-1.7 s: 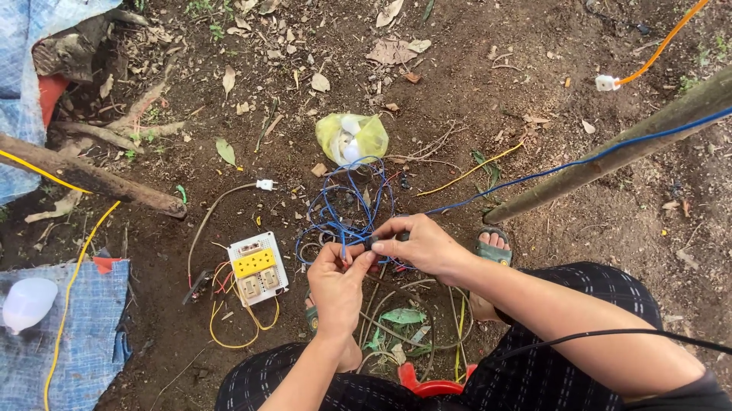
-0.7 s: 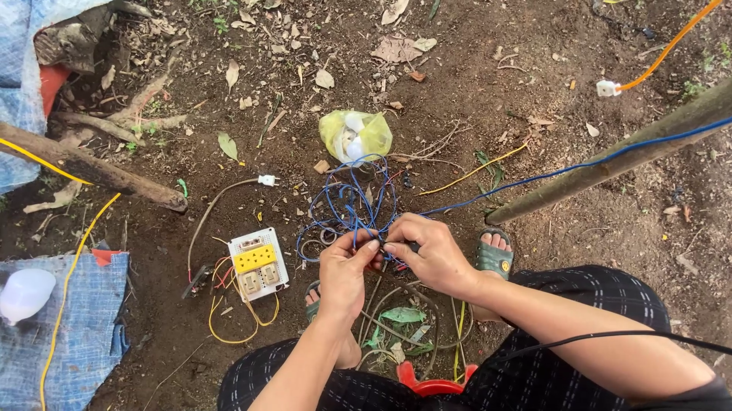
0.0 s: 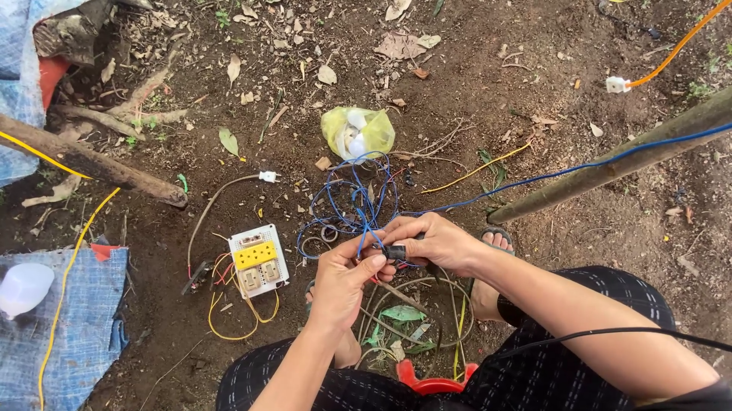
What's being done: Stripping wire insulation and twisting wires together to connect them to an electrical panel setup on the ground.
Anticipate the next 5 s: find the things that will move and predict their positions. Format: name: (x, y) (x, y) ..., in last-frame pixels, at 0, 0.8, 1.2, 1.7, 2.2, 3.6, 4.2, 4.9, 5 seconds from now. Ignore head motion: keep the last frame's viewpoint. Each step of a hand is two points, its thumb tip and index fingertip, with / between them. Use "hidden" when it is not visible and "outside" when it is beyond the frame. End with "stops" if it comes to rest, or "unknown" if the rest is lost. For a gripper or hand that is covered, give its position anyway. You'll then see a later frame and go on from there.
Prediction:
left hand: (382, 257)/(378, 233) (385, 265)/(380, 236) (384, 259)/(377, 253) (380, 250)/(361, 258) (385, 253)/(379, 238) (378, 258)/(370, 252) (370, 254)/(364, 249) (376, 263)/(371, 253) (381, 268)/(376, 252)
right hand: (390, 248)/(380, 242) (386, 254)/(389, 249) (391, 246)/(395, 244) (391, 228)/(379, 225) (380, 248)/(384, 250) (385, 251)/(383, 254) (389, 253)/(385, 250) (389, 257)/(386, 251) (391, 259)/(388, 252)

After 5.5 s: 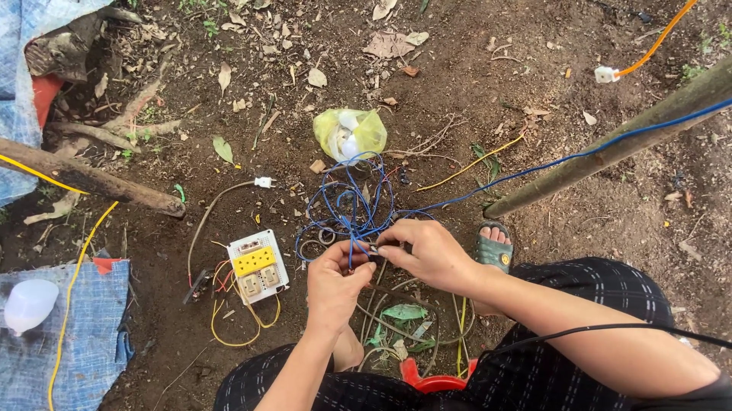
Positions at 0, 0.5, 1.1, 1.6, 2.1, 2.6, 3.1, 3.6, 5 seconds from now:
left hand: (373, 268)/(367, 248) (374, 269)/(369, 247) (373, 265)/(358, 232) (368, 264)/(348, 227) (372, 264)/(348, 229) (374, 265)/(351, 232) (373, 264)/(345, 229) (377, 265)/(347, 232) (380, 265)/(341, 228)
right hand: (386, 249)/(382, 246) (384, 258)/(381, 256) (384, 254)/(384, 256) (387, 250)/(383, 248) (382, 253)/(388, 252) (383, 254)/(389, 253) (394, 241)/(392, 242) (385, 251)/(389, 252) (392, 255)/(393, 256)

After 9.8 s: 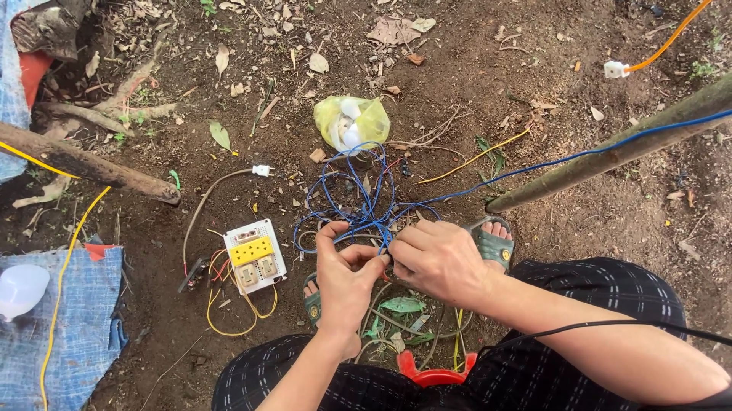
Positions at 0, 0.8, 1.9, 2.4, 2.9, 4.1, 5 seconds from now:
strip of black electrical tape: (388, 256) (387, 255) (389, 256) (388, 254) (394, 257) (283, 298) (303, 322)
beige cable with red lead: (417, 307) (414, 309) (415, 307) (416, 309) (415, 311) (402, 280) (395, 272)
yellow plastic bag of light bulbs: (352, 122) (352, 122) (352, 122) (352, 122) (352, 122) (352, 122) (339, 112)
left hand: (382, 260)/(348, 229) (373, 250)/(339, 216) (381, 264)/(343, 219) (381, 261)/(343, 218) (388, 266)/(353, 214) (279, 308)/(270, 289) (295, 327)/(287, 301)
right hand: (391, 250)/(396, 253) (399, 254)/(398, 260) (403, 254)/(397, 253) (399, 259)/(396, 259) (402, 262)/(402, 269) (394, 184)/(394, 182) (348, 152)/(335, 141)

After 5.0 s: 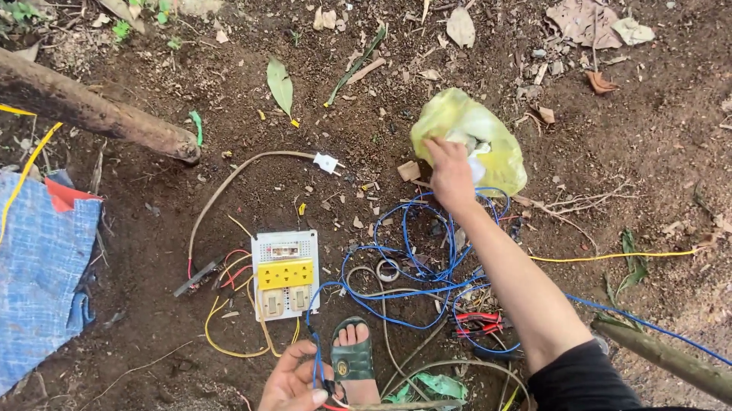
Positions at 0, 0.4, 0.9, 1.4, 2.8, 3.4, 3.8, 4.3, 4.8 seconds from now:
blue electrical wire: (432, 265) (430, 262) (427, 260) (428, 265) (489, 370) (494, 373) (493, 388) (485, 367) (494, 374)
strip of black electrical tape: (328, 387) (337, 391) (338, 386) (342, 390) hidden hidden hidden outside outside
beige cable with red lead: (455, 365) (454, 360) (449, 354) (447, 363) outside outside outside outside outside
yellow plastic bag of light bulbs: (471, 142) (468, 137) (467, 135) (474, 137) outside stops
amber cigarette lighter: hidden hidden hidden hidden outside outside outside outside (527, 409)
left hand: (318, 394)/(312, 347) (327, 394)/(320, 353) (328, 392)/(322, 350) (331, 396)/(326, 351) outside/(458, 354) outside/(498, 373) outside/(479, 379) outside/(451, 371) outside/(450, 381)
right hand: (437, 162)/(425, 139) (470, 120)/(471, 125) (469, 107)/(480, 115) (477, 117)/(482, 119) outside outside outside outside/(567, 404) outside

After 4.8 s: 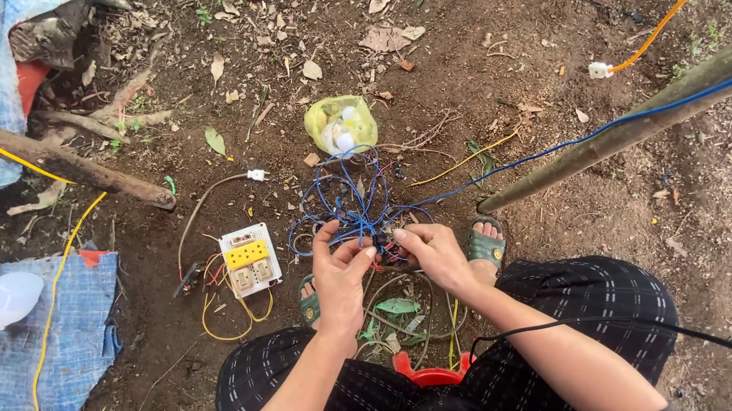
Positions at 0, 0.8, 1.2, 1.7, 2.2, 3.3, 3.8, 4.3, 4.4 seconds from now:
strip of black electrical tape: (379, 249) (379, 250) (382, 251) (383, 251) hidden (382, 246) (396, 250) (388, 249) hidden
beige cable with red lead: (414, 301) (415, 302) (415, 301) (415, 302) (408, 328) (415, 307) stops
amber cigarette lighter: (396, 233) (396, 234) (400, 234) (404, 226) (392, 281) (417, 231) (422, 235) (416, 237) (413, 246)
left hand: (372, 252)/(336, 223) (373, 253)/(332, 223) (376, 254)/(335, 223) (377, 255)/(335, 224) (391, 250)/(347, 220) (389, 251)/(351, 223) (394, 259)/(362, 225) (396, 259)/(362, 225) (400, 268)/(377, 230)
right hand: (398, 233)/(403, 257) (403, 229)/(411, 253) (404, 230)/(403, 253) (402, 226)/(389, 225) (379, 282)/(371, 268) (385, 240)/(387, 243) (390, 237)/(392, 239) (397, 251)/(397, 242) (398, 254)/(398, 247)

